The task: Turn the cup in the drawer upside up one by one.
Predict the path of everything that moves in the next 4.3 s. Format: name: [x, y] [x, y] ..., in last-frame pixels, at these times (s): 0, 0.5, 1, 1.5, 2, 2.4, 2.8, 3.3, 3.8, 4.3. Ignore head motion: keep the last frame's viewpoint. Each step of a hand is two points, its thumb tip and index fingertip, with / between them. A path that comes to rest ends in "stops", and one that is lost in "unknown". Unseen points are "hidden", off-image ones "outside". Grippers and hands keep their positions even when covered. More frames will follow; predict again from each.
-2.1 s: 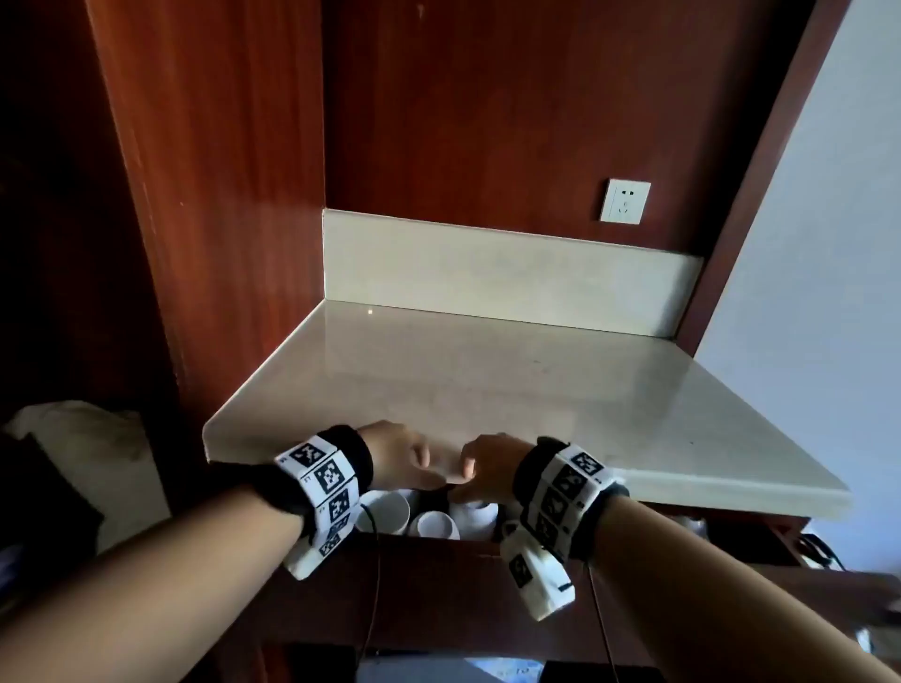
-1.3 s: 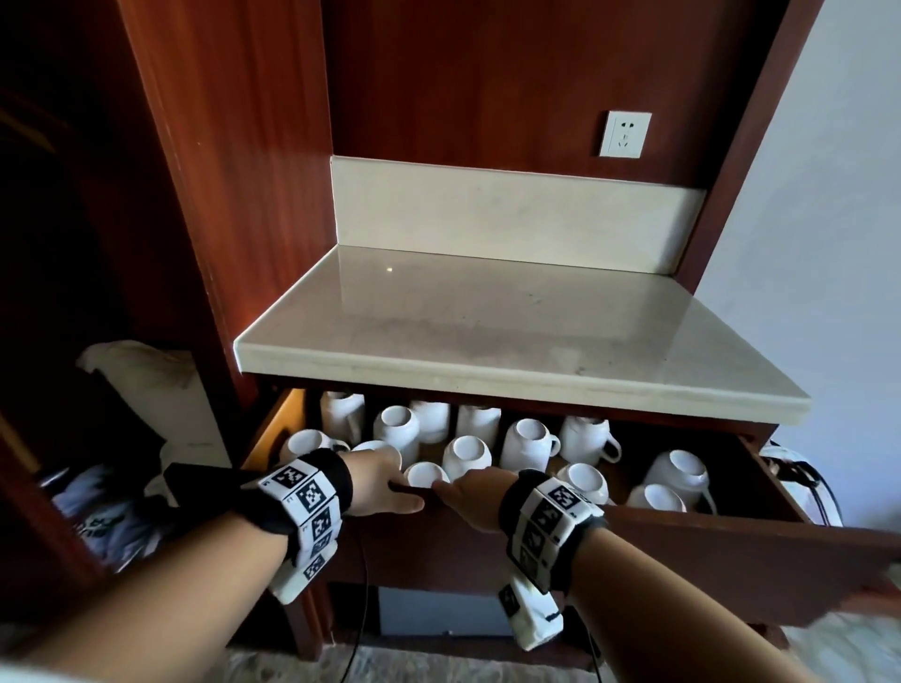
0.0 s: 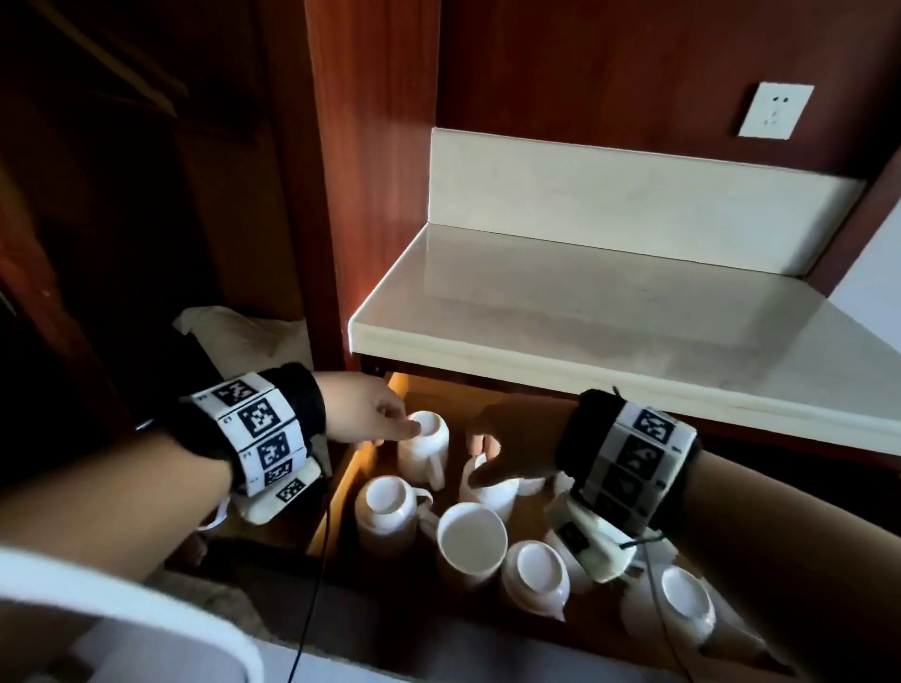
white mug: [387, 513] [369, 503] [410, 374] [394, 483] [402, 504] [399, 514] [408, 507] [389, 500] stops
white mug: [424, 448] [424, 448] [424, 448] [424, 448] [412, 453] [419, 429] [438, 406] [438, 393] [426, 449] [426, 445]
white mug: [489, 489] [489, 489] [489, 489] [489, 489] [489, 489] [489, 489] [489, 489] [489, 489] [481, 486] [475, 476]
left hand: [429, 428]/[398, 445] [357, 428]/[340, 441] [392, 406]/[398, 322] [402, 503]/[407, 453] [394, 532]/[421, 462] [392, 514]/[412, 465] [394, 533]/[428, 453] [435, 421]/[434, 363] [421, 460]/[428, 420] [435, 463]/[439, 402]
right hand: [465, 481]/[475, 458] [383, 521]/[364, 487] [421, 375]/[405, 382] [447, 404]/[442, 392] [414, 446]/[400, 415] [423, 440]/[419, 396] [440, 418]/[450, 369] [460, 371]/[461, 397] [500, 501]/[469, 446] [495, 489]/[471, 437]

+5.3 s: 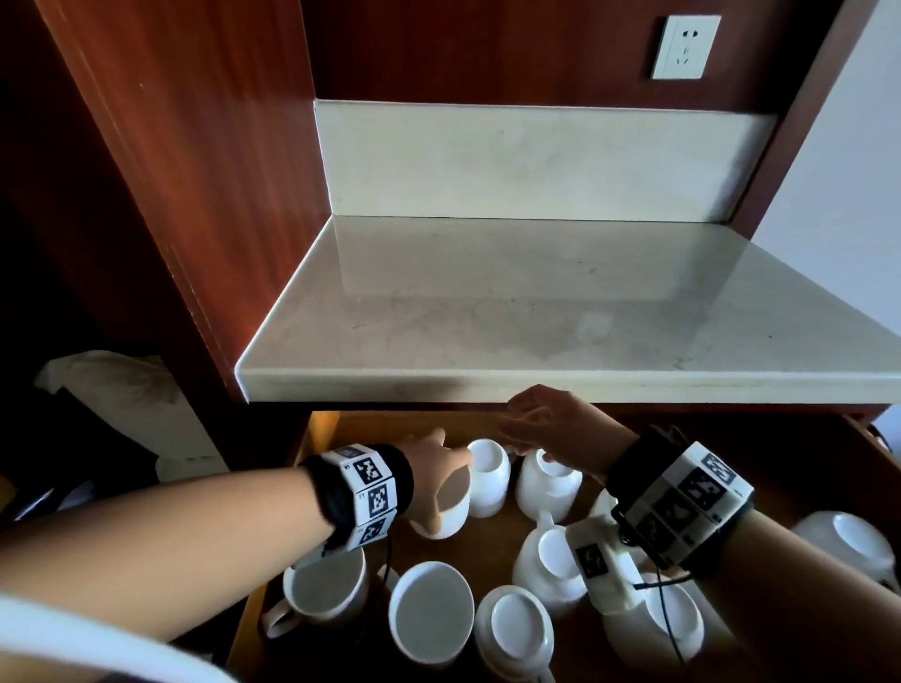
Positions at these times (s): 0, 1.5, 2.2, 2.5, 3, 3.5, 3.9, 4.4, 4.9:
white mug: [486, 476] [477, 464] [500, 431] [517, 446] [519, 463] [520, 489] [520, 472] stops
white mug: [549, 483] [549, 483] [549, 483] [550, 491] [591, 459] [650, 454] [681, 426] [603, 404] [661, 446]
left hand: [439, 530]/[463, 463] [439, 502]/[431, 428] [512, 468]/[506, 390] [518, 481]/[528, 405] [489, 483]/[536, 439] [545, 472]/[534, 451] [555, 521]/[582, 415] [604, 479]/[606, 364] [611, 488]/[605, 406]
right hand: [496, 422]/[506, 412] [501, 487]/[467, 420] [557, 465]/[561, 441] [534, 506]/[541, 459] [589, 497]/[557, 426] [622, 507]/[606, 429] [670, 463]/[655, 420] [659, 427]/[611, 419] [684, 422]/[681, 419]

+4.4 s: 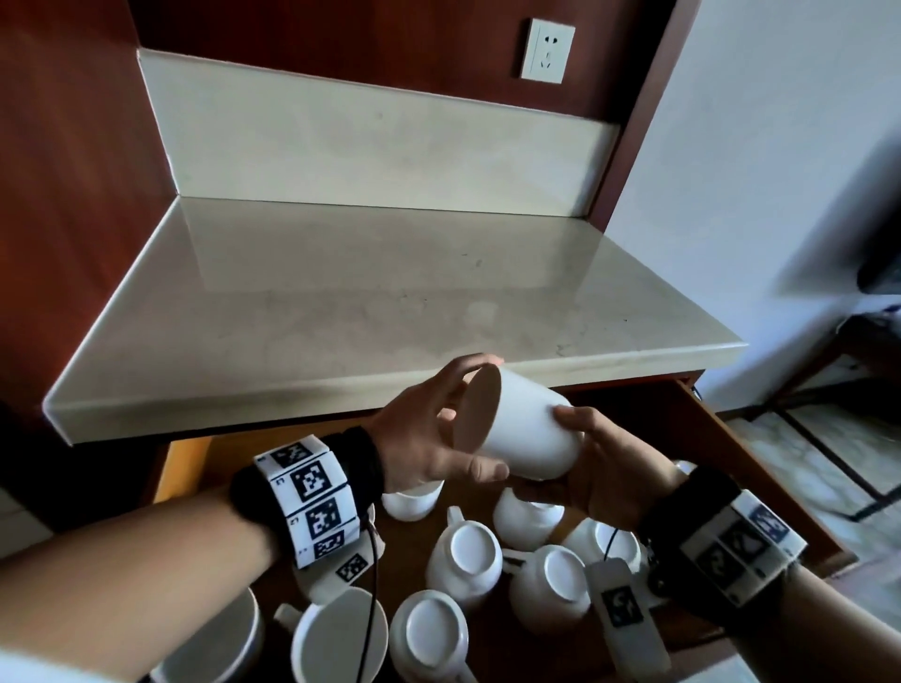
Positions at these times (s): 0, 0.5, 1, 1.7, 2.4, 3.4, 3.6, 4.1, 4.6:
white mug: [514, 423] [510, 442] [504, 440] [502, 459] [493, 452] stops
white mug: [528, 517] [528, 517] [528, 517] [534, 519] [572, 433] [547, 491] [555, 493] stops
white mug: [583, 445] [583, 445] [583, 445] [583, 445] [583, 445] [583, 444] [611, 425] [628, 397] [597, 452]
left hand: [508, 477]/[501, 362] [511, 476]/[500, 396] [502, 476]/[485, 413] [484, 466]/[506, 437] [606, 454]/[567, 402] [567, 512]/[543, 457] [596, 496]/[555, 435] [631, 436]/[619, 359] [614, 476]/[594, 420]
right hand: [555, 422]/[508, 413] [568, 405]/[565, 402] [551, 496]/[522, 452] [574, 528]/[501, 482] [606, 397]/[606, 411] [590, 458]/[569, 408] [615, 432]/[600, 391] [641, 379]/[597, 401] [667, 393]/[660, 389]

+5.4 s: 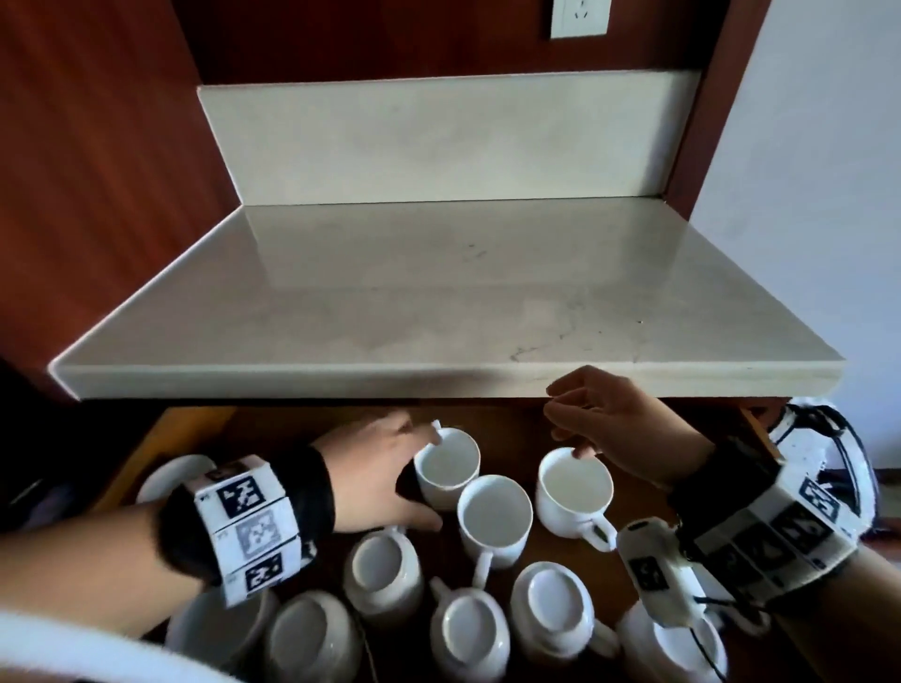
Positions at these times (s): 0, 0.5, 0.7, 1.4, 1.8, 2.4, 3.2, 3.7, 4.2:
white mug: [383, 575] [396, 584] [397, 564] [367, 507] [380, 549] [386, 544] [399, 543] stops
white mug: [311, 641] [311, 641] [311, 641] [311, 641] [311, 641] [315, 671] [267, 494] [284, 598] [295, 603]
left hand: [450, 524]/[446, 439] [376, 621]/[408, 543] [384, 595]/[413, 514] [297, 479]/[289, 396] [263, 575]/[278, 517] [299, 663]/[354, 637] [243, 469]/[289, 405] [222, 529]/[250, 485] [232, 556]/[249, 521]
right hand: [544, 408]/[544, 398] [446, 423]/[450, 412] [443, 428]/[447, 415] [350, 557]/[357, 456] [369, 583]/[358, 488] [368, 560]/[384, 460] [240, 547]/[293, 439] [272, 641]/[302, 546] [303, 599]/[319, 551]

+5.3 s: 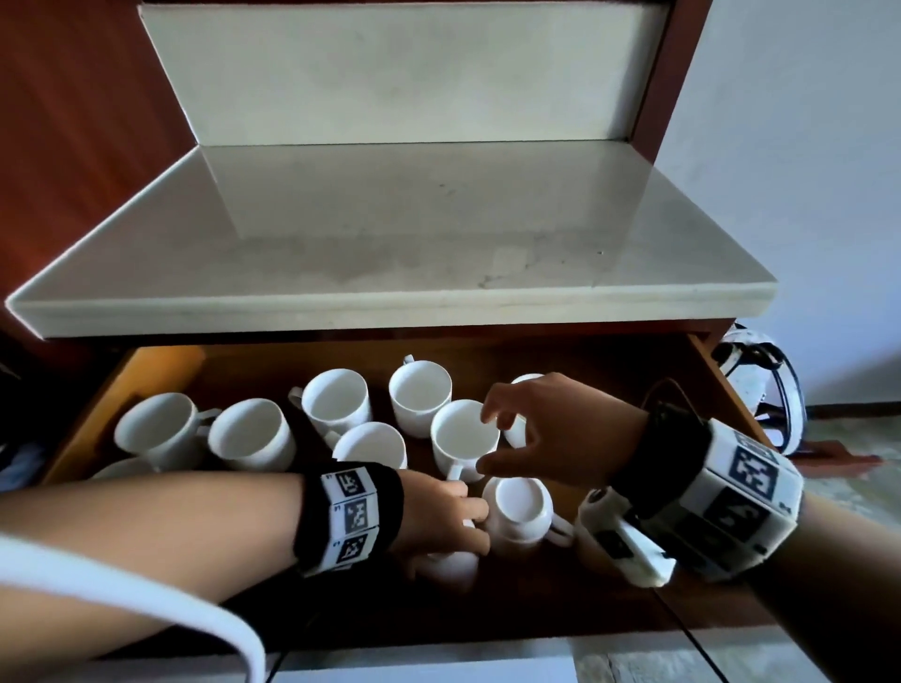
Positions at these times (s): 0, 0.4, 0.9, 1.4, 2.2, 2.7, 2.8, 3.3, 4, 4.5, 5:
white mug: [448, 559] [440, 423] [412, 502] [424, 536] [433, 530] stops
white mug: [518, 513] [518, 513] [518, 513] [518, 513] [531, 519] [588, 418] [600, 395] [555, 426] [532, 507] [548, 508] [548, 508]
white mug: [622, 522] [622, 522] [622, 522] [622, 522] [622, 522] [622, 522] [622, 522] [622, 522] [622, 522] [622, 522] [668, 531]
left hand: [415, 565]/[479, 534] [426, 467]/[427, 374] [398, 441]/[390, 428] [377, 459]/[373, 436] [523, 553]/[546, 490] [595, 441]/[583, 373] [592, 393]/[581, 351] [520, 347]/[491, 357] [444, 450]/[416, 432] [595, 547]/[621, 477] [622, 542]/[696, 498]
right hand: [470, 463]/[475, 415] [462, 495]/[437, 371] [415, 553]/[379, 429] [440, 561]/[394, 469] [593, 467]/[587, 415] [619, 472]/[586, 345] [613, 407]/[611, 291] [536, 451]/[554, 373] [504, 538]/[513, 466] [641, 388]/[661, 362] [723, 418]/[729, 400]

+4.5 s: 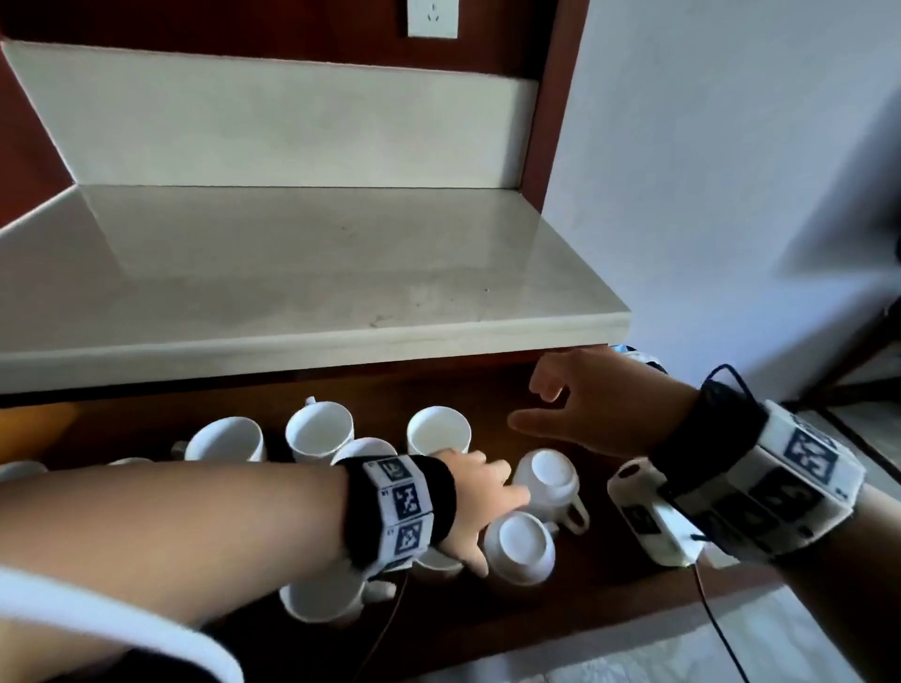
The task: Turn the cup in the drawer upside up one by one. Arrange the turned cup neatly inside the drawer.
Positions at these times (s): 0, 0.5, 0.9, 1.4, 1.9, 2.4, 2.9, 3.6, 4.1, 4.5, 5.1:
white mug: [520, 548] [549, 545] [558, 393] [530, 541] [511, 550] [519, 539] stops
white mug: [548, 483] [548, 483] [548, 483] [548, 483] [548, 483] [551, 484] [596, 434] [544, 433] [504, 428] [490, 426] hidden
left hand: [485, 571]/[510, 499] [510, 562]/[573, 510] [575, 468]/[534, 356] [465, 456]/[442, 432] [494, 440]/[475, 431] [561, 505]/[557, 459] [610, 446]/[591, 402] [479, 430]/[457, 404] [371, 467]/[350, 452] [151, 471]/[134, 463] outside
right hand: [503, 414]/[526, 388] [572, 434]/[583, 417] [591, 409]/[561, 327] [530, 576]/[482, 484] [527, 578]/[471, 503] [606, 445]/[585, 395] [650, 441]/[631, 368] [523, 449]/[532, 397] [485, 437]/[482, 386] [455, 441]/[468, 399] [106, 463]/[156, 409]

